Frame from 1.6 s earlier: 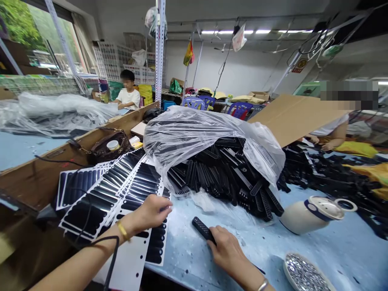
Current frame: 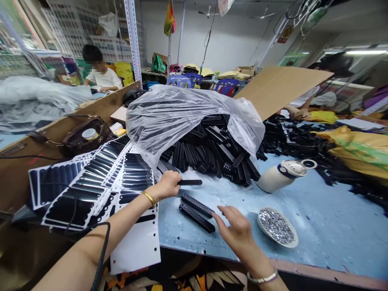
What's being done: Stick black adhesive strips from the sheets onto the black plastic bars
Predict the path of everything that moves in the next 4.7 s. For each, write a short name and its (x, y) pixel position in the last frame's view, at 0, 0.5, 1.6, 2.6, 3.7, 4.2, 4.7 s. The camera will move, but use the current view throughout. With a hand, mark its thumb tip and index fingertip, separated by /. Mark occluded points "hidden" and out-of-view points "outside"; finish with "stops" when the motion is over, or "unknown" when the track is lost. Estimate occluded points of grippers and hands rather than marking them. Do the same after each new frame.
black plastic bar: (188, 183) (204, 189) (192, 205) stops
black plastic bar: hidden hidden hidden (182, 159) (200, 190) (194, 192) (193, 192)
black plastic bar: hidden hidden hidden (158, 150) (169, 180) (171, 176) (178, 180)
left hand: (178, 186)/(179, 187) (190, 190)/(195, 188) (179, 192)/(181, 187) (158, 145)/(161, 147) (175, 172)/(175, 177) (179, 173)/(176, 176) (183, 184)/(180, 184)
right hand: (214, 212)/(214, 210) (212, 193)/(215, 193) (203, 194)/(203, 199) (187, 165)/(186, 163) (208, 197)/(203, 191) (204, 190)/(201, 188) (202, 194)/(205, 194)

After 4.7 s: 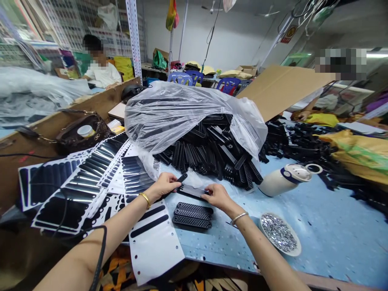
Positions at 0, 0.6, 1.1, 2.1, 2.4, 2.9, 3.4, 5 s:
white backing sheet with black adhesive strips: (147, 216) (147, 216) (147, 216) (147, 216) (147, 216) (147, 216) (147, 216) (115, 184)
black plastic bar: (193, 193) (194, 201) (195, 202) (195, 202) (196, 204) (196, 205) stops
black plastic bar: (178, 181) (181, 191) (192, 187) (197, 195) (197, 199) (197, 200) (198, 200) (194, 200)
left hand: (183, 186)/(180, 185) (182, 195)/(181, 191) (188, 193)/(189, 190) (184, 184)/(185, 189) (184, 190)/(187, 190) (182, 189)/(186, 187) (182, 189)/(186, 187) (127, 178)/(122, 182)
right hand: (202, 195)/(205, 196) (211, 205)/(208, 206) (202, 179)/(197, 186) (212, 190)/(206, 195) (209, 193)/(201, 198) (218, 193)/(206, 196) (215, 191)/(205, 194) unknown

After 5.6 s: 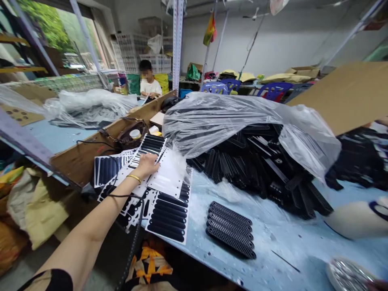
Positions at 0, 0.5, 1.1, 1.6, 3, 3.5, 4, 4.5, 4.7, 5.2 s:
pinch of small silver metal pieces: hidden (326, 253) (225, 211) (229, 214) stops
left hand: (157, 162)/(156, 161) (215, 218)/(222, 209) (216, 219)/(221, 213) (215, 211)/(225, 213) (206, 210)/(217, 208) (205, 211)/(217, 208) (198, 208)/(212, 204) (199, 207)/(212, 205) (199, 208)/(212, 206) (209, 213)/(223, 211)

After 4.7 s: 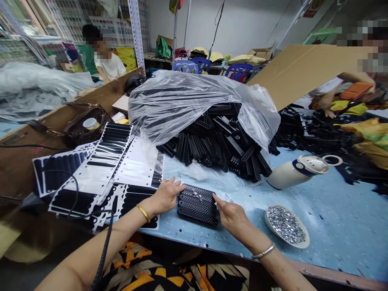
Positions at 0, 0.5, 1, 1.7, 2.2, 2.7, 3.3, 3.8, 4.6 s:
left hand: (173, 193)/(186, 188) (183, 195)/(195, 191) (174, 199)/(189, 191) (174, 200)/(190, 191) (171, 203)/(190, 194) (172, 200)/(189, 193) (167, 196)/(185, 189) (167, 199)/(184, 191) (183, 198)/(194, 197)
right hand: (220, 205)/(211, 195) (210, 206)/(199, 194) (228, 219)/(212, 200) (219, 205)/(209, 200) (216, 221)/(213, 202) (218, 216)/(212, 201) (214, 207)/(209, 197) (213, 208)/(209, 197) (206, 201)/(201, 201)

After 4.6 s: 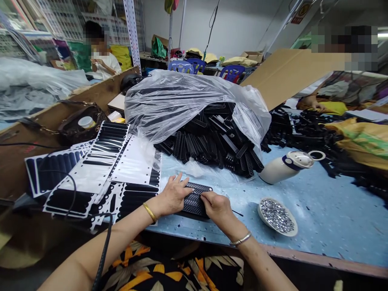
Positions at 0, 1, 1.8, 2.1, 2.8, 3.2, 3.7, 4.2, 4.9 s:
left hand: (182, 194)/(192, 193) (179, 198)/(190, 192) (189, 189)/(191, 191) (184, 191)/(188, 194) (173, 203)/(186, 195) (164, 204)/(181, 193) (166, 203)/(181, 193) (190, 188)/(192, 191) (182, 200)/(184, 203)
right hand: (204, 196)/(199, 197) (224, 218)/(209, 201) (216, 213)/(209, 201) (216, 213)/(209, 201) (216, 213)/(209, 200) (216, 213)/(209, 201) (216, 213)/(208, 201) (198, 191)/(193, 189) (205, 207)/(202, 208)

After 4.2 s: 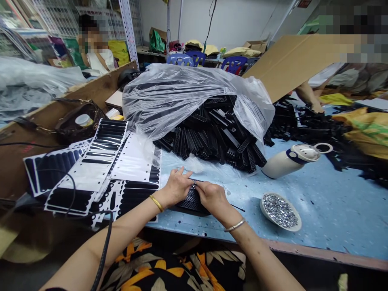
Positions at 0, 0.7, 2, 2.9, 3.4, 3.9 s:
left hand: (190, 184)/(192, 187) (183, 197)/(184, 199) (179, 202)/(181, 205) (172, 204)/(187, 196) stops
right hand: (199, 187)/(193, 185) (206, 203)/(203, 204) (210, 210)/(205, 209) (217, 212)/(202, 200) (221, 215)/(209, 202) (220, 209)/(209, 203)

